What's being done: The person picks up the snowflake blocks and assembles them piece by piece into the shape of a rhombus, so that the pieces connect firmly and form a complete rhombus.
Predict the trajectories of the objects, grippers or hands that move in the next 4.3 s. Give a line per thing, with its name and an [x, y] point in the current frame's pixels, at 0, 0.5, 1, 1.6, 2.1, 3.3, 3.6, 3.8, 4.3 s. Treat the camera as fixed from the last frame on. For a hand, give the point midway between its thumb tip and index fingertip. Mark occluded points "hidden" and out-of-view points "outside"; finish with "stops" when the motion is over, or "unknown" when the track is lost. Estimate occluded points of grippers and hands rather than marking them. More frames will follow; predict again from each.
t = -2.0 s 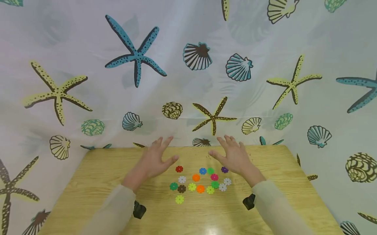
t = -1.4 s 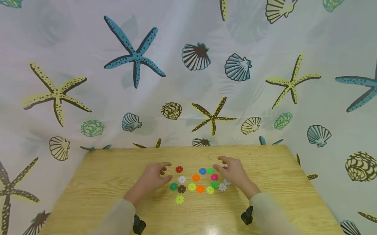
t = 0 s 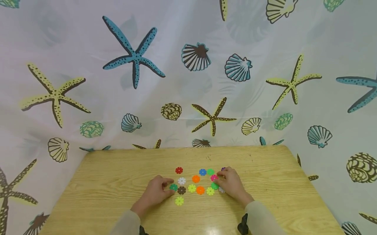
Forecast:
teal green snowflake block: [174, 187] [174, 188] [173, 187] [173, 187] [172, 185] [183, 164] [187, 163] stops
bright green snowflake block: [214, 186] [214, 186] [214, 186] [216, 184] [217, 182] [204, 163] [201, 162] [200, 162] [197, 162]
left hand: [167, 179] [167, 181] [166, 181] [166, 181] [166, 178] [174, 158] [178, 157] stops
right hand: [203, 172] [202, 172] [202, 173] [203, 176] [203, 176] [193, 159] [190, 157] stops

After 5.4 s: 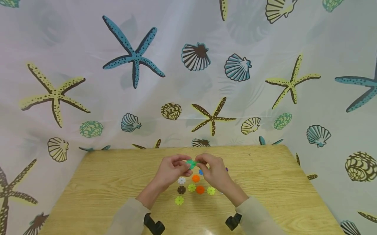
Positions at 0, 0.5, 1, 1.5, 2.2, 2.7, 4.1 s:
white snowflake block: [223, 190] [223, 190] [223, 190] [223, 190] [222, 189] [223, 189] [204, 164]
right hand: [185, 159] [185, 160] [199, 165] [208, 175] [208, 181] [208, 181] [193, 156]

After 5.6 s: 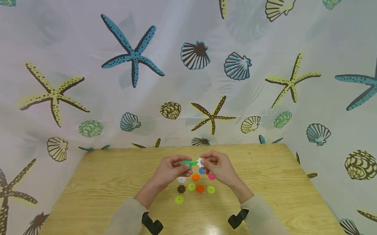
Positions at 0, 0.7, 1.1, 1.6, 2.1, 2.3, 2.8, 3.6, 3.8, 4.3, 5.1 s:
teal green snowflake block: [186, 163] [186, 164] [186, 164] [183, 168] [179, 166] stops
bright green snowflake block: [193, 163] [193, 165] [193, 164] [190, 167] [186, 164] stops
white snowflake block: [200, 163] [200, 164] [200, 164] [197, 167] [194, 163] stops
yellow snowflake block: [211, 189] [211, 189] [211, 189] [211, 189] [211, 189] [211, 189] [211, 189] [210, 188] [210, 188] [213, 187] [210, 173]
right hand: [190, 155] [189, 157] [189, 156] [188, 159] [195, 162] [195, 169] [195, 180] [195, 182] [196, 182] [199, 182] [198, 166]

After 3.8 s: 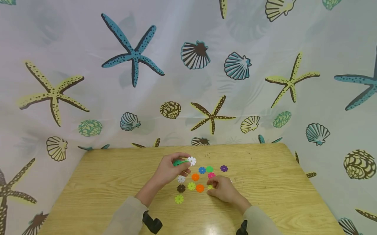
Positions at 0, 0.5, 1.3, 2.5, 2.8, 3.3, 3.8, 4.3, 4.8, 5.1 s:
yellow snowflake block: [210, 187] [213, 187] [209, 172] [203, 161] stops
left hand: [181, 156] [180, 156] [181, 156] [183, 156] [183, 157] [184, 158] [184, 156] [185, 157] stops
right hand: [196, 181] [199, 181] [198, 165] [192, 155] [191, 156] [191, 156] [190, 155] [190, 156] [190, 154] [193, 152]

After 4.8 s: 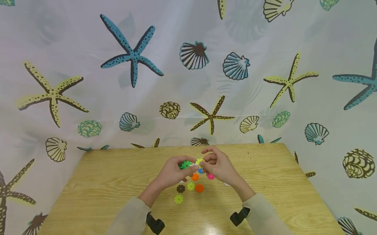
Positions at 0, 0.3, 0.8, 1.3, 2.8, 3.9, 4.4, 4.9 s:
teal green snowflake block: [183, 166] [183, 166] [185, 173] [185, 170] [175, 163] [177, 163] [179, 164] [180, 164]
bright green snowflake block: [188, 164] [188, 164] [190, 169] [188, 166] [178, 161] [179, 161] [181, 162] [182, 162]
yellow snowflake block: [200, 162] [199, 162] [202, 162] [198, 159] [189, 156] [191, 157] [193, 157] [194, 157]
pale grey snowflake block: [227, 184] [227, 184] [227, 184] [227, 184] [226, 181] [210, 160] [204, 157] [202, 156]
left hand: [187, 160] [187, 158] [184, 157] [182, 153] [179, 151] [180, 151] [182, 151] [183, 151]
right hand: [190, 154] [192, 152] [203, 159] [211, 168] [212, 174] [198, 156] [194, 153] [192, 153]

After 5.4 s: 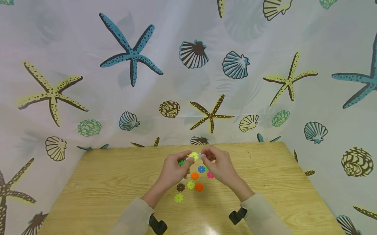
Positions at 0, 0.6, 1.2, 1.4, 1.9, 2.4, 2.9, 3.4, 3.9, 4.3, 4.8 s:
yellow snowflake block: [194, 156] [193, 156] [193, 156] [192, 157] [189, 160] [188, 159] stops
pink snowflake block: [210, 175] [210, 175] [210, 175] [210, 175] [210, 175] [210, 175] [210, 174] [211, 174] [211, 174] [212, 171] [210, 162]
right hand: [190, 152] [189, 152] [188, 152] [188, 153] [190, 155] [198, 160] [200, 167] [198, 168] [198, 168] [200, 164] [198, 156]

